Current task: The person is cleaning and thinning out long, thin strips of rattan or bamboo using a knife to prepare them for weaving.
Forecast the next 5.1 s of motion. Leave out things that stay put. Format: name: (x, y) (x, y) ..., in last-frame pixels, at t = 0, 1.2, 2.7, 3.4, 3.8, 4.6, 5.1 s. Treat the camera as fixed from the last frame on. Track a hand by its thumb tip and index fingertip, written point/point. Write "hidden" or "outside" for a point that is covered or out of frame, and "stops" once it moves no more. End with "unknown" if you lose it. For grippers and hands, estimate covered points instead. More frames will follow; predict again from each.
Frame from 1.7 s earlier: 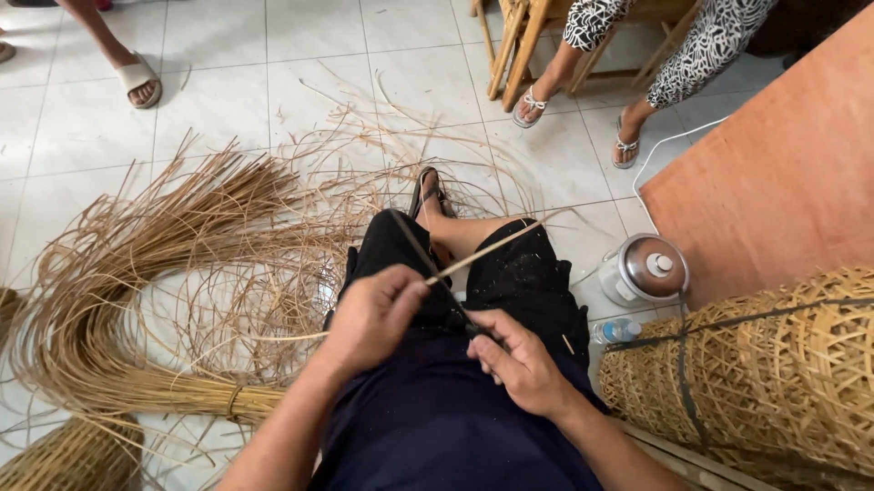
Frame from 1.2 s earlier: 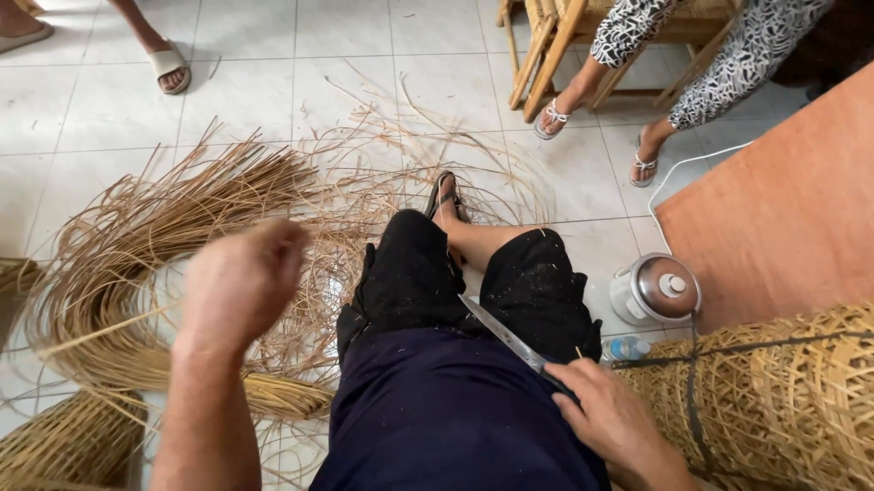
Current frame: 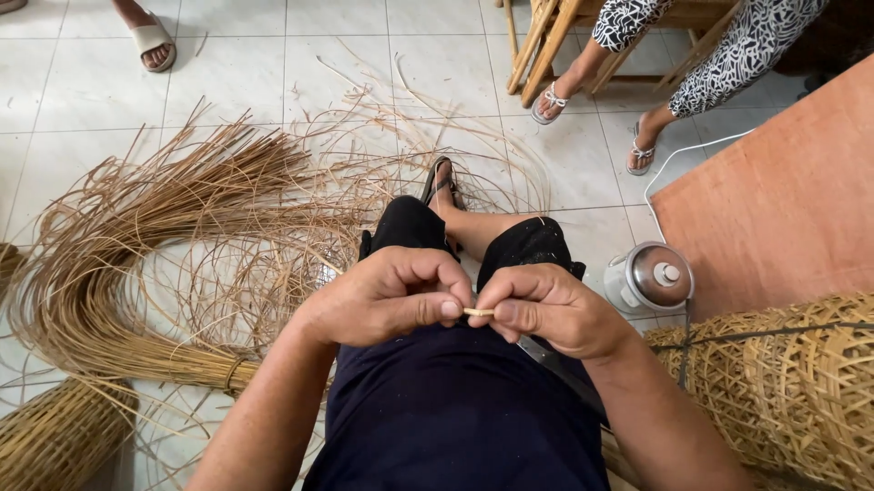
long thin rattan strip: (471, 312) (468, 291) (470, 334) (469, 297) (472, 284) (452, 275) (442, 287)
left hand: (457, 309)/(461, 308) (458, 296)/(463, 296) (465, 349)/(455, 352) (460, 296)/(457, 286) (468, 281)/(468, 271) (444, 293)/(451, 298) (418, 267)/(434, 278)
right hand: (495, 308)/(477, 322) (474, 286)/(474, 271) (492, 320)/(504, 340) (494, 299)/(479, 313) (496, 288)/(478, 291) (462, 301)/(448, 310) (479, 297)/(455, 303)

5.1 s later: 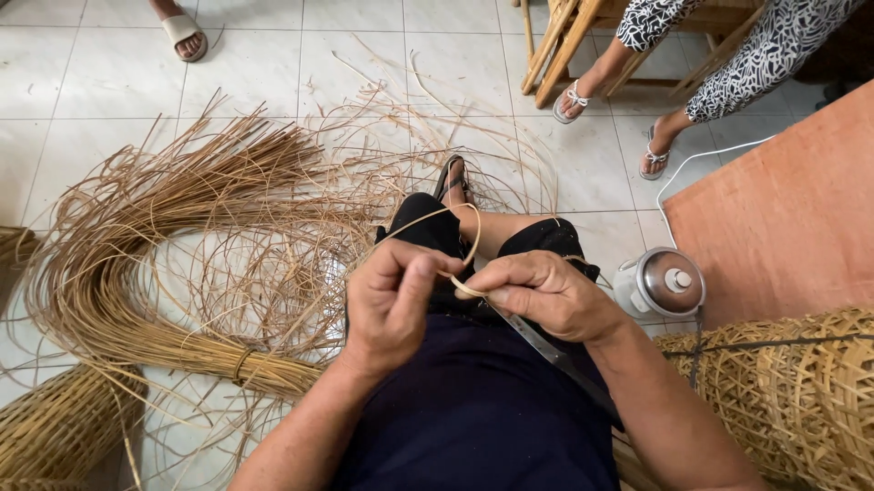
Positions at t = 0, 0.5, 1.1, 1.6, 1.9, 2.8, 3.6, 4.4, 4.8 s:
long thin rattan strip: (457, 284) (484, 262) (473, 262) (466, 250) (525, 220) (493, 232) (445, 253) (436, 133) (583, 230)
left hand: (435, 263)/(450, 274) (482, 259)/(465, 251) (450, 232)/(462, 255) (472, 197)/(459, 212) (576, 246)/(534, 208) (513, 261)/(485, 220) (365, 256)/(365, 260) (334, 88)/(325, 103) unknown
right hand: (494, 295)/(471, 300) (517, 274)/(490, 274) (521, 264)/(496, 276) (504, 264)/(494, 246) (557, 218)/(538, 236) (553, 235)/(527, 244) (665, 229)/(644, 230) unknown

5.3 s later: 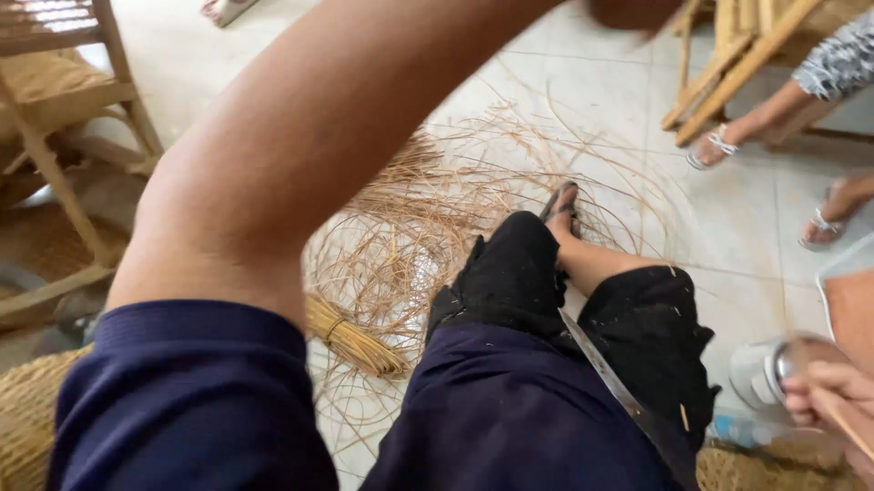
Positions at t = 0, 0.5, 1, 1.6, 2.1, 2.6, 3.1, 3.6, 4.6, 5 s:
long thin rattan strip: (840, 420) (501, 263) (574, 332) (607, 362) (571, 377) (594, 370) (569, 392) (576, 355) (586, 362) (575, 354)
left hand: (618, 64)/(592, 59) (377, 238)/(386, 242) (613, 360)/(611, 317) (611, 342)/(589, 347) (567, 353)/(546, 374) (627, 356)/(594, 381) (579, 342)/(560, 384) (605, 352)/(596, 370) (593, 332)/(572, 365) (597, 347)/(584, 373)
right hand: (816, 391)/(793, 382) (655, 360)/(623, 356) (615, 366)/(582, 334) (649, 386)/(617, 366) (645, 395)/(618, 385) (626, 389)/(609, 390) (665, 424)/(644, 420) (649, 407)/(638, 405) (679, 407)/(673, 417) (650, 412)/(647, 397)

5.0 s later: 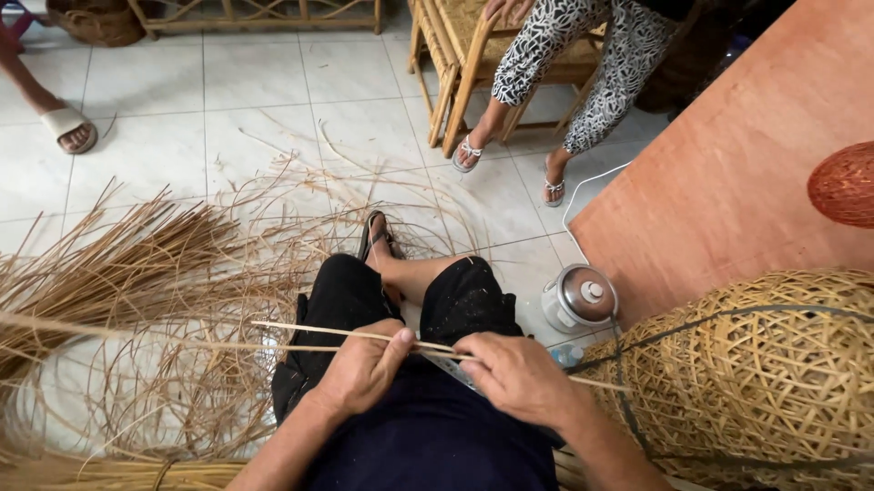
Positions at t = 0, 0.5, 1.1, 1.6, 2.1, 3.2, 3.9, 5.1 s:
long thin rattan strip: (396, 346) (409, 355) (412, 362) (396, 371) (401, 372) (409, 380) (417, 378) (401, 377)
left hand: (407, 332)/(411, 358) (414, 341)/(415, 366) (446, 356)/(431, 379) (395, 342)/(405, 375) (429, 364)/(433, 384) (430, 385)/(416, 390) (454, 404)/(430, 372) (433, 373)/(431, 382)
right hand: (466, 364)/(462, 353) (458, 374)/(467, 377) (451, 377)/(456, 379) (455, 376)/(463, 381) (446, 389)/(460, 389) (456, 386)/(460, 389) (454, 392)/(452, 389) (441, 394)/(448, 394)

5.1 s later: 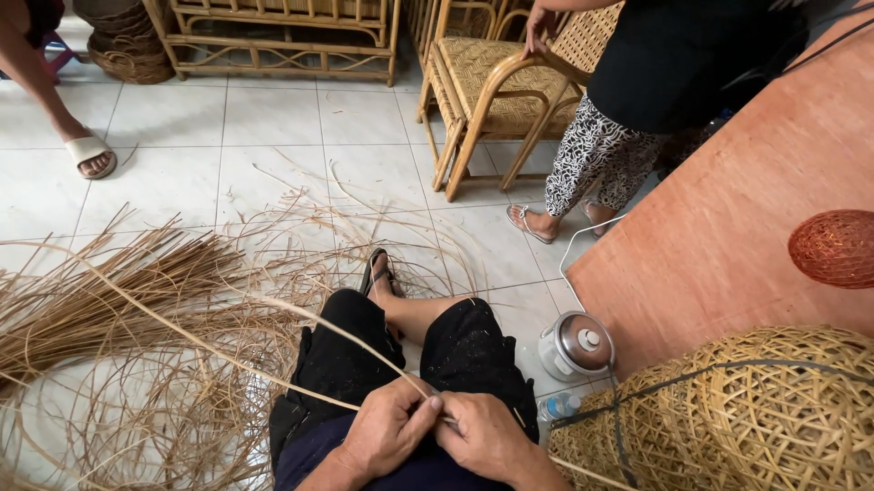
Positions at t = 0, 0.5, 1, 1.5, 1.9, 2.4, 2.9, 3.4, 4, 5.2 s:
long thin rattan strip: (403, 406) (395, 410) (398, 412) (398, 414) (400, 415) (393, 418) (395, 418) (397, 423) (395, 414) (390, 413)
left hand: (435, 404)/(432, 413) (428, 397)/(431, 411) (428, 401)/(428, 413) (426, 403)/(428, 417) (427, 402)/(427, 417) (421, 402)/(426, 411) (383, 380)/(394, 405) (409, 405)/(400, 427) (418, 403)/(416, 419) (400, 384)/(404, 404)
right hand: (441, 426)/(448, 426) (435, 425)/(439, 427) (435, 429)/(440, 430) (436, 431)/(439, 432) (438, 432)/(436, 430) (432, 427)/(432, 429) (422, 435)/(425, 442) (434, 437)/(441, 443) (431, 431)/(429, 425) (524, 364)/(513, 352)

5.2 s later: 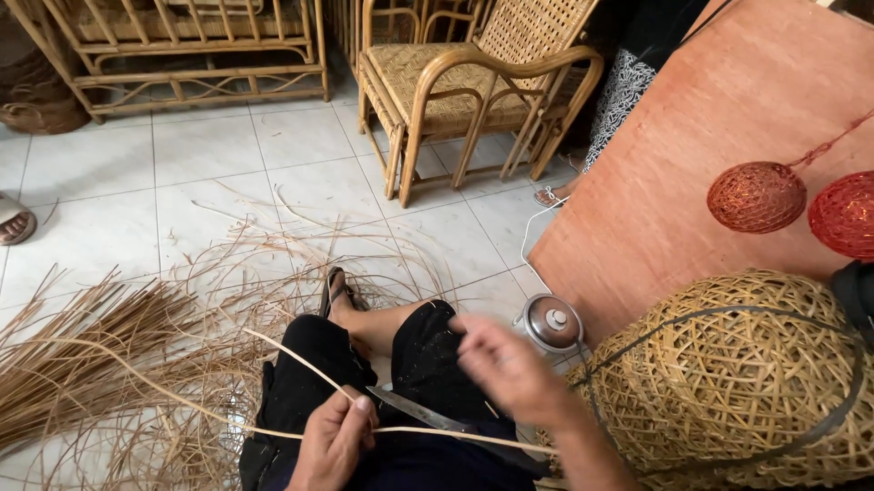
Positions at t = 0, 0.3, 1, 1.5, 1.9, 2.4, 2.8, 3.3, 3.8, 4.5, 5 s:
long thin rattan strip: (358, 431) (356, 433) (365, 430) (366, 432) (357, 436) (349, 433) (348, 429) (347, 429) (350, 430) (340, 417) (340, 382)
left hand: (364, 400)/(371, 419) (377, 402)/(380, 423) (408, 417)/(389, 426) (400, 421)/(393, 424) (390, 420)/(384, 439) (372, 412)/(373, 431) (375, 412)/(372, 433) (369, 412)/(369, 422) (376, 411)/(375, 420) (360, 397)/(364, 420) (377, 361)/(366, 381)
right hand: (475, 358)/(463, 348) (817, 354)/(757, 327) (408, 432)/(410, 425) (406, 434)/(408, 427) (398, 434)/(409, 431) (394, 430)/(399, 435) (390, 429)/(399, 446) (385, 425)/(385, 434) (386, 426)/(389, 432) (404, 410)/(395, 423) (390, 378)/(386, 381)

